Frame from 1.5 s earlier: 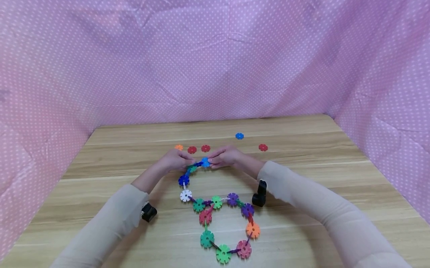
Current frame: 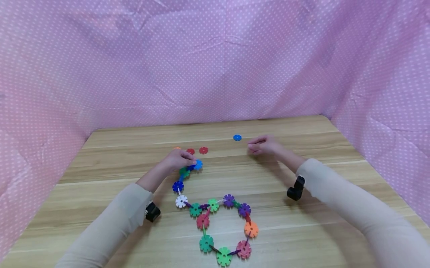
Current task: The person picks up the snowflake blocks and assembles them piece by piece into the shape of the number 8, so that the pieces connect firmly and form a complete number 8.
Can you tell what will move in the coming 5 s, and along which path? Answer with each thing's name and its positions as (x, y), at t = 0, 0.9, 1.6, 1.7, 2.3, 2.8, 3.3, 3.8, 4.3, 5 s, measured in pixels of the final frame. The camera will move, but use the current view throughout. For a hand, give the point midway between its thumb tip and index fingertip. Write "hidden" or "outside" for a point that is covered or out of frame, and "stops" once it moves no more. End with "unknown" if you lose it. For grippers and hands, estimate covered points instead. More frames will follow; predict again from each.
blue snowflake block: (198, 165) (197, 165) (196, 166) (195, 166) (195, 166) (193, 166) (188, 169) (185, 170) stops
red snowflake block: (258, 150) (253, 152) (218, 164) (213, 164) (202, 163) (201, 162) (194, 166) (193, 169) stops
left hand: (193, 163) (192, 163) (192, 164) (191, 164) (191, 163) (190, 164) (183, 168) stops
right hand: (248, 146) (253, 152) (218, 164) (213, 165) (202, 167) (199, 166) (193, 167) (217, 146) (234, 140) (230, 138)

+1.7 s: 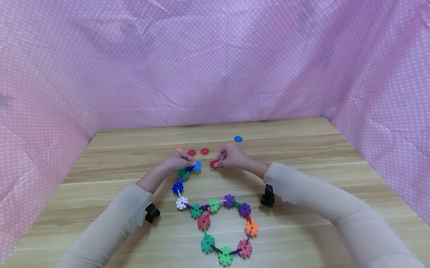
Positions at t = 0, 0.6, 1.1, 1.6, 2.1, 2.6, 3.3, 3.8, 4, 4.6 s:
blue snowflake block: (197, 166) (196, 166) (195, 166) (189, 170) (187, 171) (187, 170) (185, 172) stops
red snowflake block: (214, 165) (203, 164) (202, 162) (195, 166) (195, 169) (195, 168) (192, 169) stops
blue snowflake block: (238, 139) (238, 139) (238, 139) (238, 139) (238, 139) (237, 138) (233, 138) (227, 144) (219, 151) (204, 163)
left hand: (193, 164) (192, 164) (191, 164) (185, 169) (183, 169) stops
right hand: (214, 166) (204, 167) (201, 166) (195, 167) (218, 147) (235, 141) (231, 139) (225, 146) (218, 151) (201, 163)

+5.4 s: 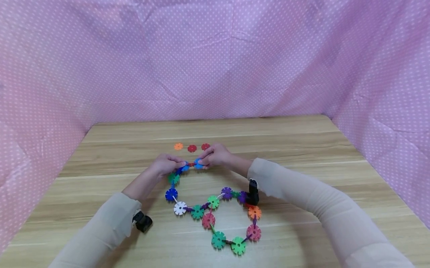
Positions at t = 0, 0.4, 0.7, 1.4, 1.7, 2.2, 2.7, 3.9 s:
multicolored snowflake block assembly: (213, 202) (215, 201) (223, 200) (233, 192) stops
blue snowflake block: (185, 167) (183, 167) (184, 171) (187, 180) (186, 181) stops
red snowflake block: (191, 165) (190, 164) (189, 166) (192, 173) stops
blue snowflake block: (199, 164) (197, 162) (196, 162) (198, 168) (198, 170) stops
left hand: (183, 165) (181, 164) (180, 170) (183, 176) (189, 168) (194, 171) stops
right hand: (196, 163) (195, 161) (195, 161) (196, 166) (197, 168) (198, 170) (197, 161) (207, 153)

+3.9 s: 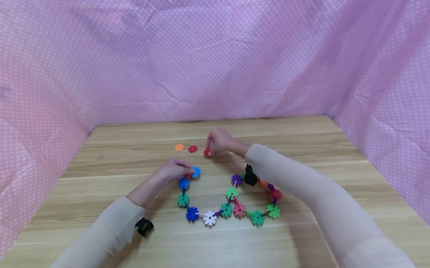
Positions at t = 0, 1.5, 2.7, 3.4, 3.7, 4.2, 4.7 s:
blue snowflake block: (184, 184) (184, 184) (182, 189) (180, 193) stops
red snowflake block: (190, 176) (190, 176) (186, 181) (184, 184) stops
blue snowflake block: (196, 172) (196, 172) (193, 177) (189, 179) stops
red snowflake block: (208, 153) (204, 168) (200, 171) (197, 174) stops
red snowflake block: (193, 149) (193, 149) (193, 149) (192, 150) (192, 149) (197, 154) (207, 169)
right hand: (207, 153) (203, 172) (201, 174) (192, 151) (190, 151) (196, 155) (204, 168)

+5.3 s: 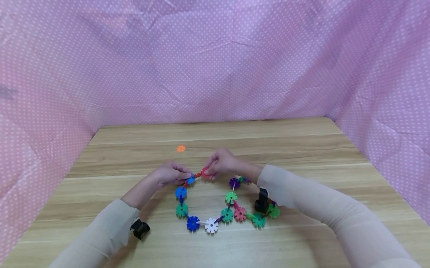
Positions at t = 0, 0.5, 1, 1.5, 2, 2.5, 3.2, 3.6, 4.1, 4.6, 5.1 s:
red snowflake block: (206, 173) (206, 173) (203, 171) (202, 172) (201, 174) (200, 176) stops
orange snowflake block: (181, 149) (181, 149) (181, 149) (181, 149) (181, 149) (181, 149) (181, 149) (183, 149) (189, 151) (200, 158) (208, 168)
left hand: (189, 177) (191, 176) (188, 174) (187, 174) (196, 171) (196, 173) stops
right hand: (203, 174) (203, 173) (202, 169) (203, 174) (201, 175) (200, 170) (181, 148) (180, 154) (186, 154) (195, 158) (205, 168)

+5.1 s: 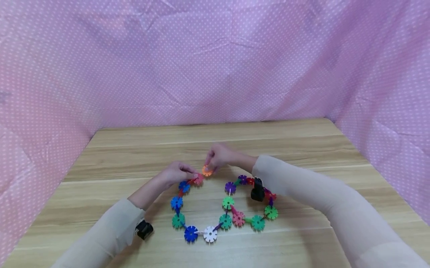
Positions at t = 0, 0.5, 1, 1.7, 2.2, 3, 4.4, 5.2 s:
multicolored snowflake block assembly: (228, 203) (228, 203) (229, 205) (229, 205) (229, 205) (229, 205) (221, 189) (221, 189)
blue snowflake block: (184, 187) (184, 187) (185, 186) (184, 185) (185, 185) (185, 186) (191, 188) (193, 188)
red snowflake block: (191, 182) (191, 181) (191, 182) (191, 180) (191, 181) (191, 181) (198, 183) (200, 184)
orange snowflake block: (207, 170) (209, 177) (206, 178) (205, 176) (206, 178) (206, 178) (213, 183) (214, 183)
left hand: (196, 177) (196, 176) (196, 176) (194, 175) (194, 175) (195, 176) (202, 178) (204, 180)
right hand: (204, 170) (207, 177) (205, 179) (201, 178) (216, 180) (233, 204) (222, 186) (220, 184)

